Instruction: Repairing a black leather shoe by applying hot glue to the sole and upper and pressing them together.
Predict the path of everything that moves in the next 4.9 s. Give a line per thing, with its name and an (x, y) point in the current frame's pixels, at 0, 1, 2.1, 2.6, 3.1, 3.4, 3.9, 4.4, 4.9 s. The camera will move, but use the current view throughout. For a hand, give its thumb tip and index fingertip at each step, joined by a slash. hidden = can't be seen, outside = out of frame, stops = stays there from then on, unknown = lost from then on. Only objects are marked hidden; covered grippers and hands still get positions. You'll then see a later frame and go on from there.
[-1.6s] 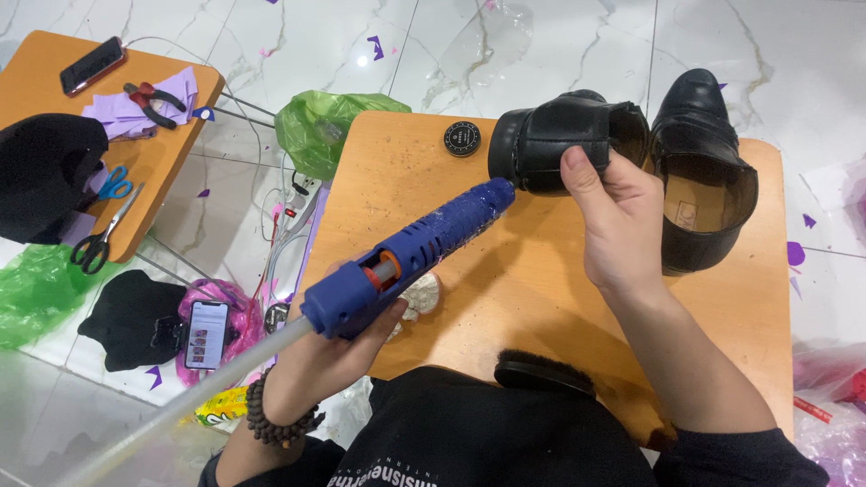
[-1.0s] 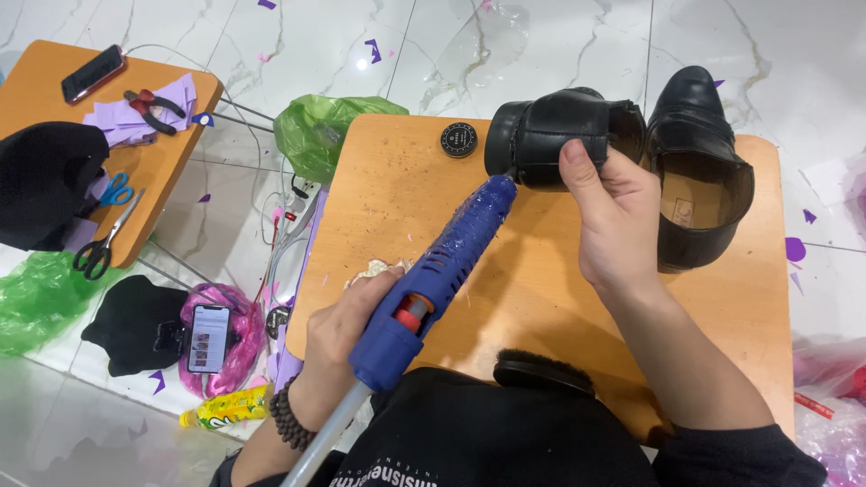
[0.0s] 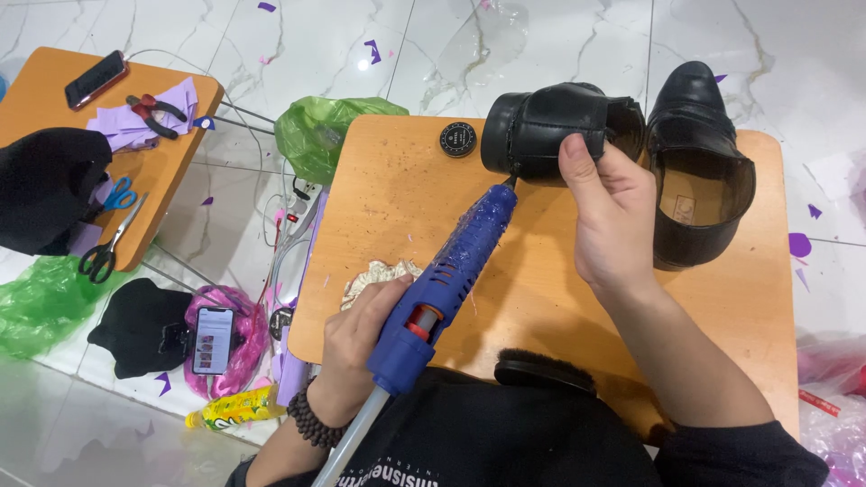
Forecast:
blue hot glue gun: (437, 295) (463, 293) (363, 204) (350, 212) stops
black leather shoe: (563, 131) (573, 127) (558, 171) (560, 165) (556, 159) (557, 162) (541, 158) (513, 164) (512, 180)
left hand: (425, 320)/(403, 283) (441, 325)/(422, 280) (373, 226)/(344, 216) (515, 244)/(511, 232) (517, 242)/(509, 240) (515, 243)/(508, 240) (509, 239)/(506, 240) (523, 255)/(533, 237) (533, 281)/(541, 270)
right hand: (569, 143)/(552, 129) (596, 133)/(573, 117) (511, 263)/(532, 259) (501, 270)/(532, 260) (510, 268)/(530, 251) (513, 266)/(532, 249) (512, 262)/(531, 245) (528, 271)/(529, 230) (532, 288)/(546, 265)

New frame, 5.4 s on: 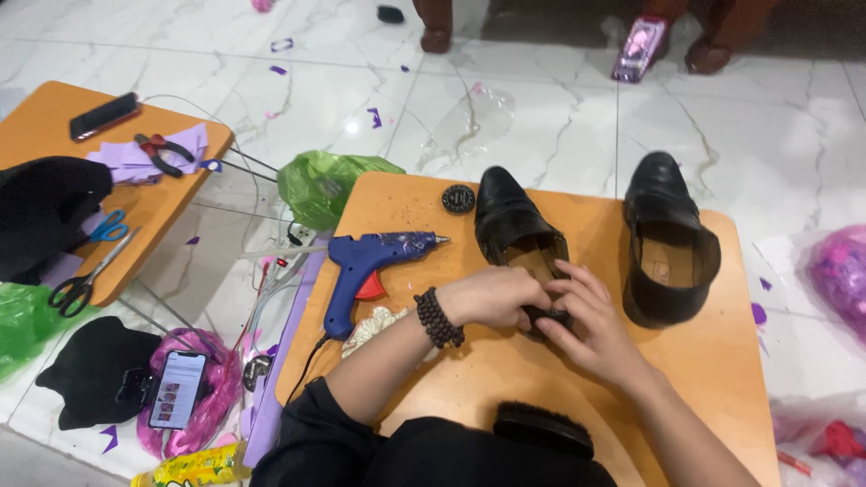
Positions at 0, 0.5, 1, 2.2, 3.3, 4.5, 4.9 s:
black leather shoe: (518, 235) (512, 237) (511, 235) (512, 235) (518, 247) (557, 268) (552, 269)
left hand: (530, 330)/(541, 321) (530, 332)/(542, 322) (529, 335)/(542, 319) (530, 338)/(541, 320) (524, 333)/(526, 310) (556, 352)/(585, 218) (565, 344)/(573, 278)
right hand: (535, 327)/(552, 319) (535, 338)/(555, 325) (532, 341)/(550, 323) (529, 342)/(546, 324) (580, 299)/(572, 288) (552, 322)/(580, 212) (548, 318)/(555, 240)

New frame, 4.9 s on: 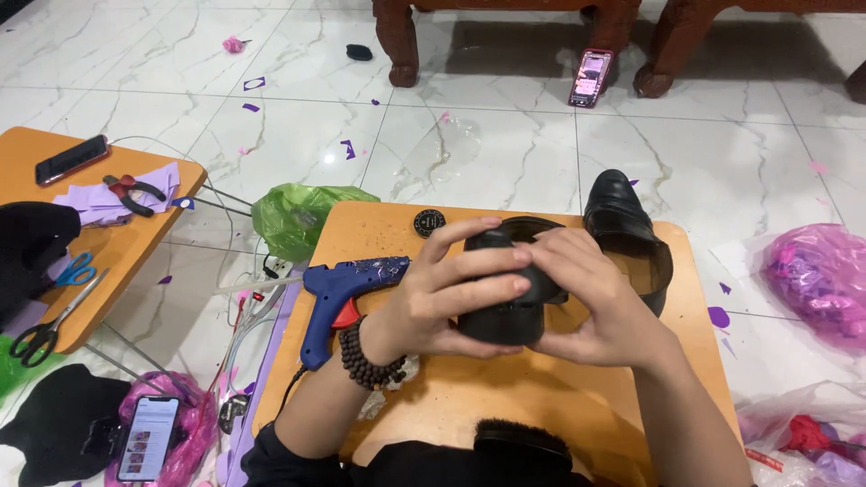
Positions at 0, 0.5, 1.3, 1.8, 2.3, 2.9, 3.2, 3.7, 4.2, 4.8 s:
black leather shoe: (511, 281) (512, 283) (517, 284) (524, 288) (527, 285) (529, 282) stops
left hand: (528, 352)/(528, 289) (531, 353)/(533, 298) (537, 348)/(527, 270) (546, 349)/(535, 273) (545, 341)/(540, 276) (542, 344)/(536, 234) (544, 345)/(540, 239) (545, 338)/(541, 247) (543, 335)/(540, 251) (548, 335)/(542, 255)
right hand: (514, 329)/(513, 255) (516, 334)/(515, 253) (511, 337)/(519, 242) (516, 343)/(524, 248) (516, 331)/(521, 247) (527, 324)/(529, 240) (516, 332)/(534, 239) (523, 326)/(531, 246) (519, 329)/(529, 247) (533, 323)/(537, 237)

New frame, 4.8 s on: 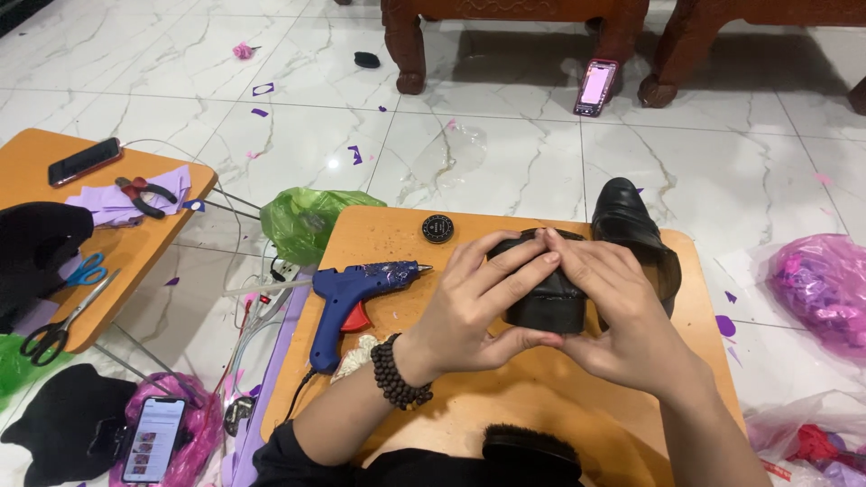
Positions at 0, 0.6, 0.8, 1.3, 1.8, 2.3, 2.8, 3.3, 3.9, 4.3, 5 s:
black leather shoe: (545, 284) (532, 248) (516, 241) (515, 228) (534, 244) (548, 225) (548, 237) (543, 248) (525, 260) (539, 276) (542, 294)
left hand: (559, 337)/(554, 258) (543, 307)/(544, 246) (519, 294)/(540, 257) (529, 305)/(501, 270) (511, 267)/(506, 264) (505, 315)/(492, 303) (509, 339)/(501, 342) (508, 336)/(507, 300) (531, 297)/(524, 306) (548, 319)/(539, 320) (338, 326)/(311, 333)
right hand: (543, 326)/(548, 241) (534, 296)/(530, 214) (560, 313)/(546, 222) (634, 292)/(632, 245) (636, 293)/(629, 255) (538, 317)/(536, 268) (526, 353)/(538, 280) (527, 361)/(543, 285) (520, 382)/(543, 289) (539, 339)/(571, 272) (552, 326)/(551, 283)

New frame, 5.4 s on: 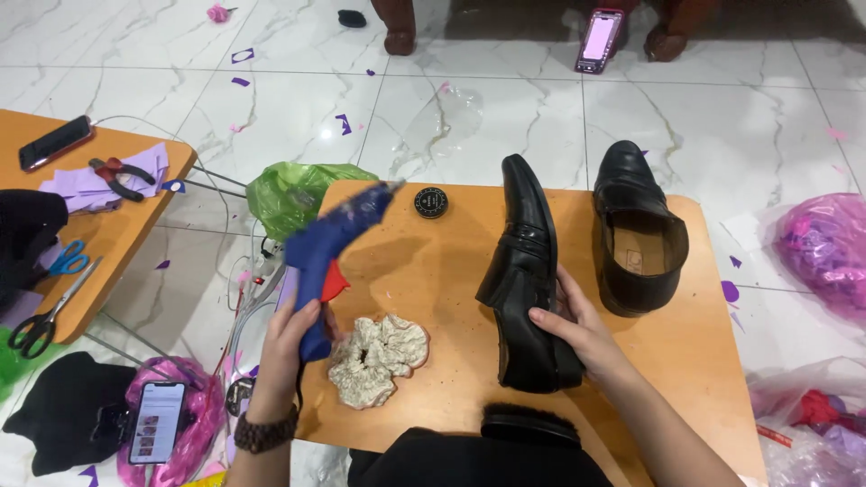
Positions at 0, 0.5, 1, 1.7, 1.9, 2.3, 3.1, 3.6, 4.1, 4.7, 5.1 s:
blue hot glue gun: (325, 246) (417, 300) (446, 310) (460, 315) (463, 315) (460, 319) (477, 337) (465, 323) (333, 246) (362, 267) (362, 267)
left hand: (317, 306)/(322, 301) (415, 355)/(432, 335) (446, 363)/(459, 354) (455, 366)/(465, 354) (456, 371)/(463, 360) (456, 373)/(448, 379) (462, 389)/(449, 394) (452, 381)/(446, 380) (317, 261)/(325, 281) (396, 298)/(377, 280) (498, 322)/(509, 307)
right hand: (535, 313)/(548, 262) (524, 325)/(545, 260) (513, 324)/(554, 255) (512, 325)/(561, 258) (511, 325)/(562, 259) (511, 323)/(564, 258) (508, 332)/(566, 260) (509, 335)/(565, 260) (516, 329)/(570, 262) (514, 332)/(563, 260) (510, 343)/(556, 266)

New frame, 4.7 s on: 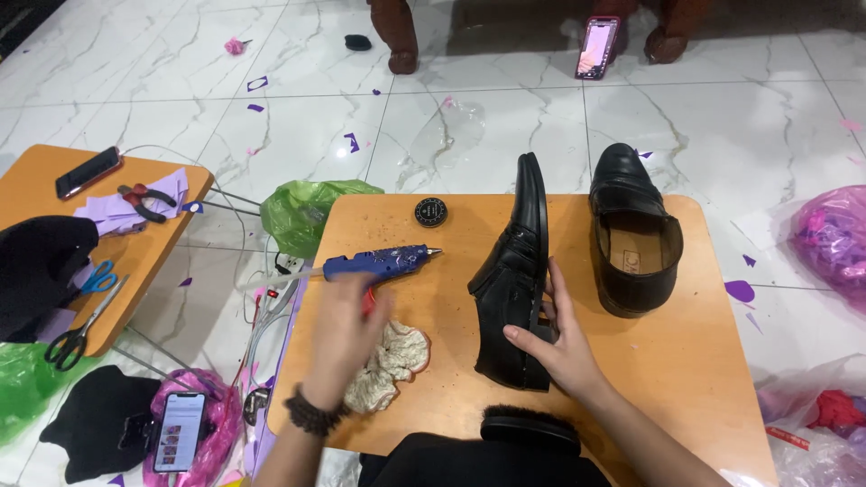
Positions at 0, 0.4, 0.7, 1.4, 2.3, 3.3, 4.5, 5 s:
black leather shoe: (516, 277) (508, 289) (503, 288) (500, 293) (510, 319) (509, 309) (527, 309) (519, 312)
left hand: (395, 303)/(377, 286) (491, 323)/(503, 309) (496, 314)/(504, 298) (492, 320)/(504, 291) (504, 368)/(526, 345) (504, 332)/(521, 325) (497, 342)/(524, 299) (497, 345)/(512, 310)
right hand: (508, 333)/(557, 262) (503, 344)/(547, 269) (493, 356)/(539, 278) (512, 357)/(538, 279) (532, 352)/(529, 289) (534, 332)/(532, 274) (555, 314)/(541, 294) (545, 325)/(533, 284)

